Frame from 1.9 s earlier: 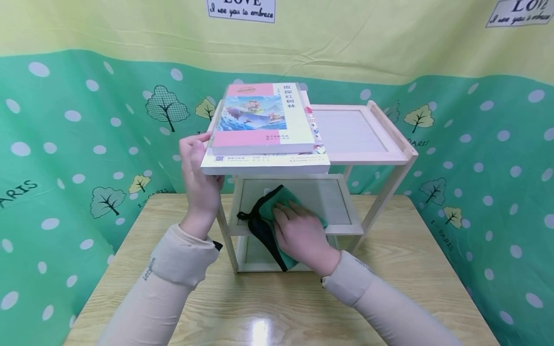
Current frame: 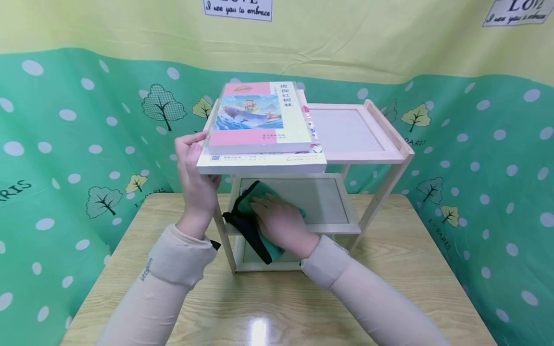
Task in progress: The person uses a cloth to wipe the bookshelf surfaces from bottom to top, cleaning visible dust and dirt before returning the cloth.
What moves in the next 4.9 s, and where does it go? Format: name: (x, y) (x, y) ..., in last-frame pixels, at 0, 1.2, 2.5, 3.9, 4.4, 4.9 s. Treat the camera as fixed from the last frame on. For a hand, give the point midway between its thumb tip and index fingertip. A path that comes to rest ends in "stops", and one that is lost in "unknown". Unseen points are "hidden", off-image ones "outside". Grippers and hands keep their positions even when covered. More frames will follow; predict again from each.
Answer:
green and black cloth: (259, 217) (252, 210) (251, 206) (278, 202) (293, 202) (306, 201)
right hand: (249, 210) (238, 200) (243, 199) (272, 175) (285, 171) (299, 171)

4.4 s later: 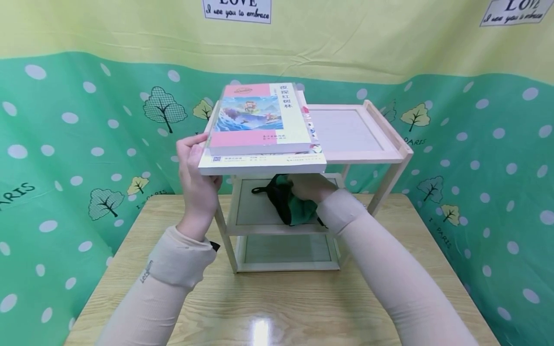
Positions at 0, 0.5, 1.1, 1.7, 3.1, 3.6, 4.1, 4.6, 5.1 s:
green and black cloth: (293, 202) (306, 201) (313, 202) (315, 202) (326, 196) stops
right hand: (285, 171) (299, 171) (305, 176) (307, 193) (326, 197) (326, 195) (323, 193) stops

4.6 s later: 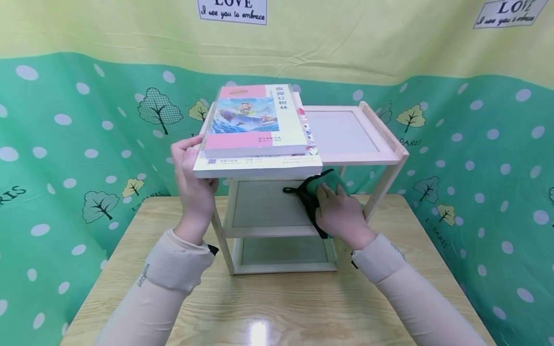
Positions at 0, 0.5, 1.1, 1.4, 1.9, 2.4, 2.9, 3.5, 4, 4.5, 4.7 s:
right hand: (318, 193) (317, 195) (313, 196) (308, 195) (309, 196) (309, 196) (309, 196) (303, 196) (301, 195) (304, 198) (304, 199)

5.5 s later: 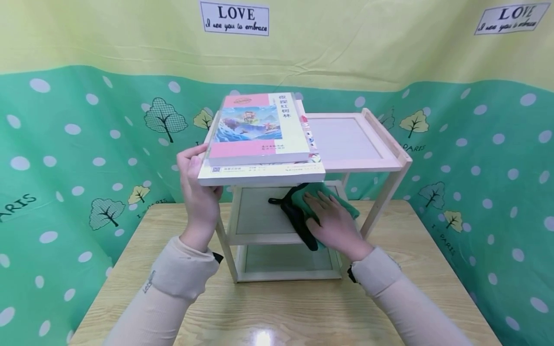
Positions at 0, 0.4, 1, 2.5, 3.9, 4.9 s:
green and black cloth: (314, 210) (312, 211) (306, 210) (296, 212) (292, 213) (283, 211)
right hand: (304, 206) (302, 207) (295, 207) (285, 209) (281, 208) (270, 208)

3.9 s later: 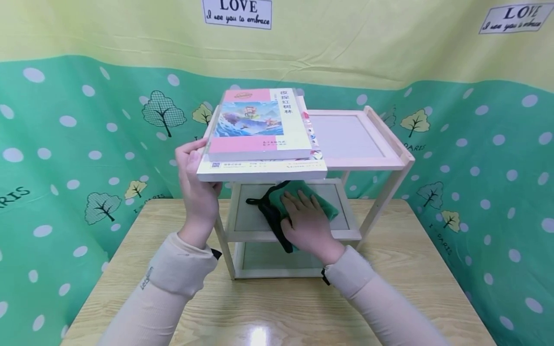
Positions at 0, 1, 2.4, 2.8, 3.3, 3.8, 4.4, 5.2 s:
green and black cloth: (292, 210) (282, 209) (269, 210) (263, 210) (256, 211) stops
right hand: (280, 206) (270, 206) (260, 204) (253, 205) (245, 206) (232, 214) unknown

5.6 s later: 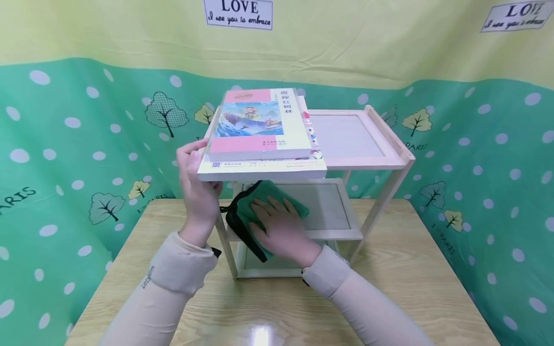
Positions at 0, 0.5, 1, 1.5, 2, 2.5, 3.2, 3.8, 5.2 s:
green and black cloth: (261, 215) (268, 216) (279, 216) (284, 217) (290, 217) (296, 217) (302, 218) (305, 219) (318, 221)
right hand: (247, 215) (254, 216) (264, 215) (270, 216) unknown

